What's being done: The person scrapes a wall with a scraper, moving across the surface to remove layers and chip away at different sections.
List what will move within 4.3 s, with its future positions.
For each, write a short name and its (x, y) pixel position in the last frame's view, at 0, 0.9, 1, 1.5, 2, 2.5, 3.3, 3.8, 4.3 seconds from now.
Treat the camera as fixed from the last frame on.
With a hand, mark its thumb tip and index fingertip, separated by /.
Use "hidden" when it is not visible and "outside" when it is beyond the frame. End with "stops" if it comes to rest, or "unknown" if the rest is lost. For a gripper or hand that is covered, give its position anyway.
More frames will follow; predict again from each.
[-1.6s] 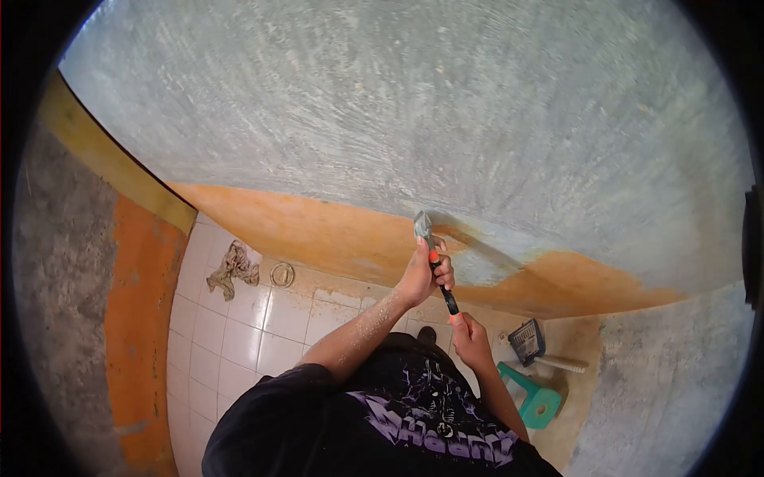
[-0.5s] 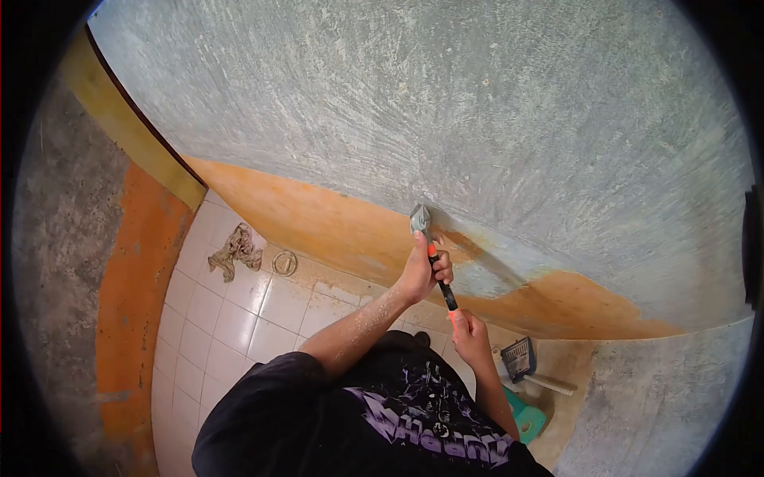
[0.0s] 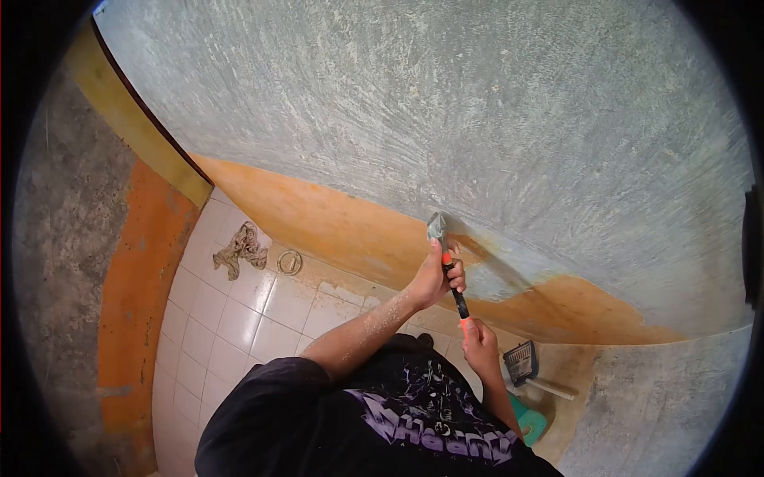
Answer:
orange and black handled scraper: (455, 286) (434, 276) (427, 274) (440, 283) (402, 262) (422, 274) (369, 249) (444, 288) (455, 292)
left hand: (434, 238)/(458, 254) (407, 229)/(435, 243) (397, 225)/(427, 239) (421, 234)/(445, 252) (371, 215)/(401, 226) (399, 225)/(424, 243) (339, 202)/(365, 215) (431, 234)/(453, 256) (438, 242)/(459, 260)
right hand: (469, 321)/(460, 330) (451, 313)/(446, 319) (443, 309)/(438, 315) (454, 320)/(447, 329) (422, 297)/(420, 307) (438, 310)/(432, 320) (390, 282)/(388, 292) (454, 330)/(444, 326) (466, 329)/(457, 327)

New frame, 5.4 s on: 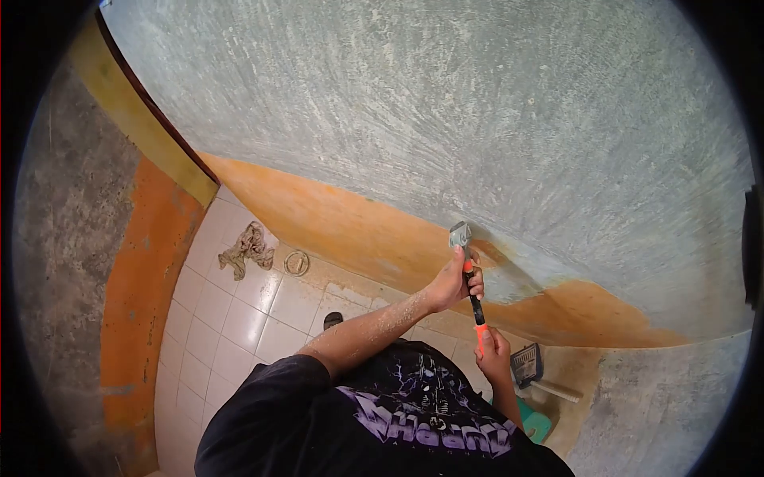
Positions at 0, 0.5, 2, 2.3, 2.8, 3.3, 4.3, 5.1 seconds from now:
orange and black handled scraper: (473, 295) (476, 296) (429, 273) (421, 271) (387, 254) (359, 244) (301, 221) (295, 224)
left hand: (457, 244)/(478, 263) (461, 246)/(481, 267) (400, 222)/(427, 237) (393, 220)/(419, 234) (354, 205)/(383, 216) (327, 195)/(356, 206) (275, 179)/(299, 187) (273, 181)/(291, 194)
right hand: (486, 331)/(475, 330) (487, 333)/(479, 332) (445, 309)/(440, 312) (436, 305)/(433, 311) (407, 287)/(407, 294) (376, 280)/(379, 285) (314, 251)/(321, 258) (314, 255)/(308, 259)

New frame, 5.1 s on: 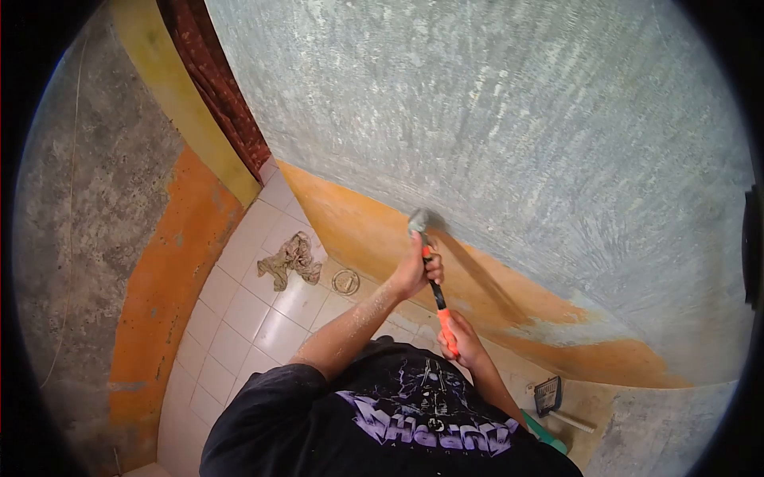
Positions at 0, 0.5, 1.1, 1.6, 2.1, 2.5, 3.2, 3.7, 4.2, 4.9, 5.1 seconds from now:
orange and black handled scraper: (434, 283) (506, 322) (504, 319) (496, 315) (483, 304) (448, 284) (419, 274) (421, 279) (429, 284) (417, 276) (410, 272)
left hand: (413, 232)/(434, 250) (504, 276)/(516, 295) (502, 274)/(512, 289) (490, 268)/(505, 284) (470, 256)/(489, 272) (428, 236)/(451, 251) (405, 225)/(425, 243) (414, 228)/(433, 250) (422, 232)/(440, 256) (405, 225)/(425, 246) (400, 223)/(420, 242)
right hand: (452, 315)/(440, 316) (511, 357)/(498, 356) (509, 351)/(496, 351) (503, 348)/(490, 346) (492, 338)/(481, 338) (461, 320)/(452, 322) (430, 313)/(422, 313) (426, 318)/(420, 317) (435, 323)/(428, 321) (425, 315)/(416, 317) (419, 310)/(412, 311)

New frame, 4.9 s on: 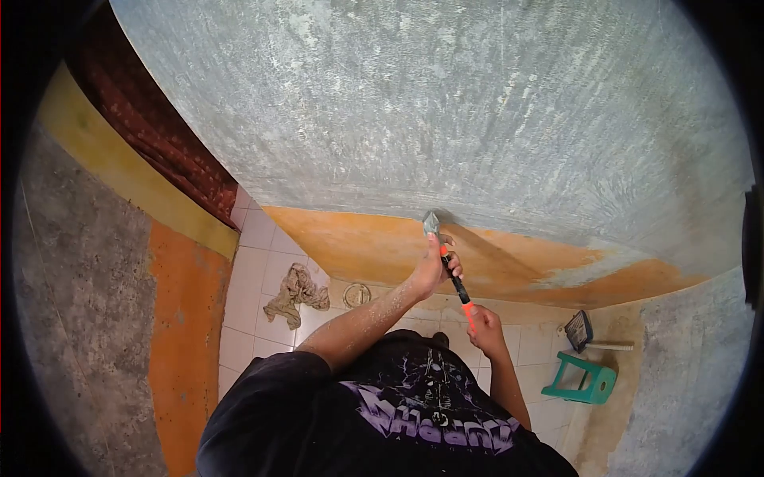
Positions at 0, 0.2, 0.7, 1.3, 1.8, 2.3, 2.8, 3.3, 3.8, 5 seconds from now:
orange and black handled scraper: (454, 275) (445, 274) (440, 275) (447, 271) (436, 268) (436, 270) (448, 272) (437, 270) (394, 263) (377, 261)
left hand: (429, 232)/(452, 245) (422, 232)/(445, 243) (418, 232)/(441, 243) (417, 229)/(443, 238) (405, 228)/(432, 235) (406, 229)/(433, 238) (421, 230)/(448, 242) (403, 228)/(431, 237) (359, 221)/(391, 227) (343, 220)/(372, 227)
right hand: (473, 308)/(463, 312) (465, 305)/(456, 308) (458, 307)/(450, 311) (469, 300)/(463, 308) (462, 298)/(456, 304) (460, 301)/(454, 310) (472, 305)/(465, 315) (460, 300)/(456, 311) (422, 291)/(420, 299) (402, 293)/(399, 300)

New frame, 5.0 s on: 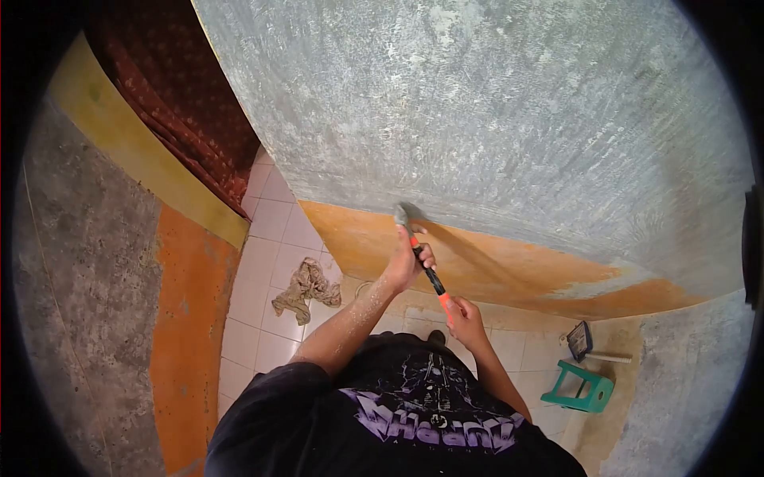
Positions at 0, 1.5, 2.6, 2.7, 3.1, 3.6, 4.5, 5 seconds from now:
orange and black handled scraper: (427, 268) (494, 281) (491, 282) (484, 279) (473, 274) (468, 273) (461, 275) (445, 273)
left hand: (397, 225)/(425, 234) (472, 241)/(489, 250) (471, 240)/(489, 252) (463, 240)/(481, 249) (446, 235)/(467, 242) (440, 233)/(464, 241) (437, 230)/(460, 245) (419, 229)/(443, 242)
right hand: (449, 301)/(443, 308) (512, 311)/(505, 314) (506, 313)/(499, 317) (501, 310)/(494, 311) (494, 304)/(488, 307) (488, 306)/(483, 309) (480, 310)/(474, 313) (463, 307)/(459, 310)

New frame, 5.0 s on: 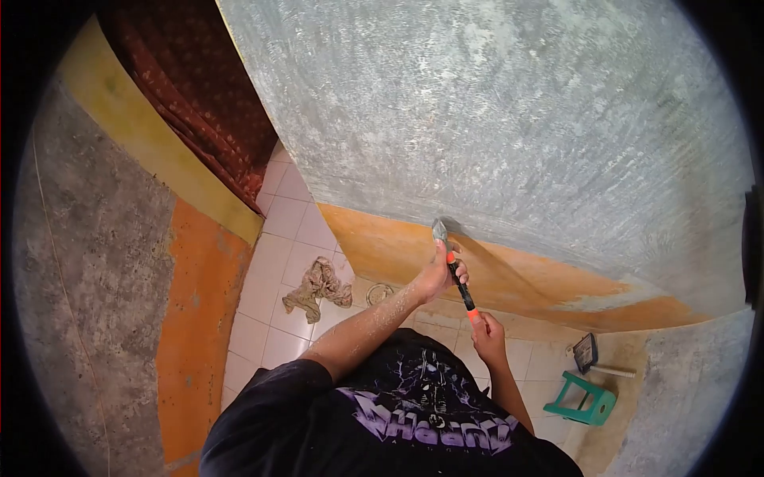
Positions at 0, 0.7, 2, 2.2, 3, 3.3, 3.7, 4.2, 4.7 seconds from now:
orange and black handled scraper: (460, 283) (456, 278) (461, 282) (462, 282) (452, 282) (445, 282) (441, 278) (395, 263) (394, 261)
left hand: (437, 238)/(459, 252) (428, 234)/(455, 248) (436, 240)/(459, 253) (436, 239)/(461, 254) (425, 236)/(450, 251) (421, 236)/(445, 251) (414, 234)/(438, 248) (362, 222)/(390, 231) (362, 221)/(389, 233)
right hand: (475, 317)/(471, 319) (475, 312)/(471, 314) (477, 315)/(472, 317) (479, 315)/(474, 318) (467, 313)/(463, 317) (461, 313)/(457, 319) (455, 311)/(451, 316) (418, 294)/(418, 297) (416, 292)/(415, 300)

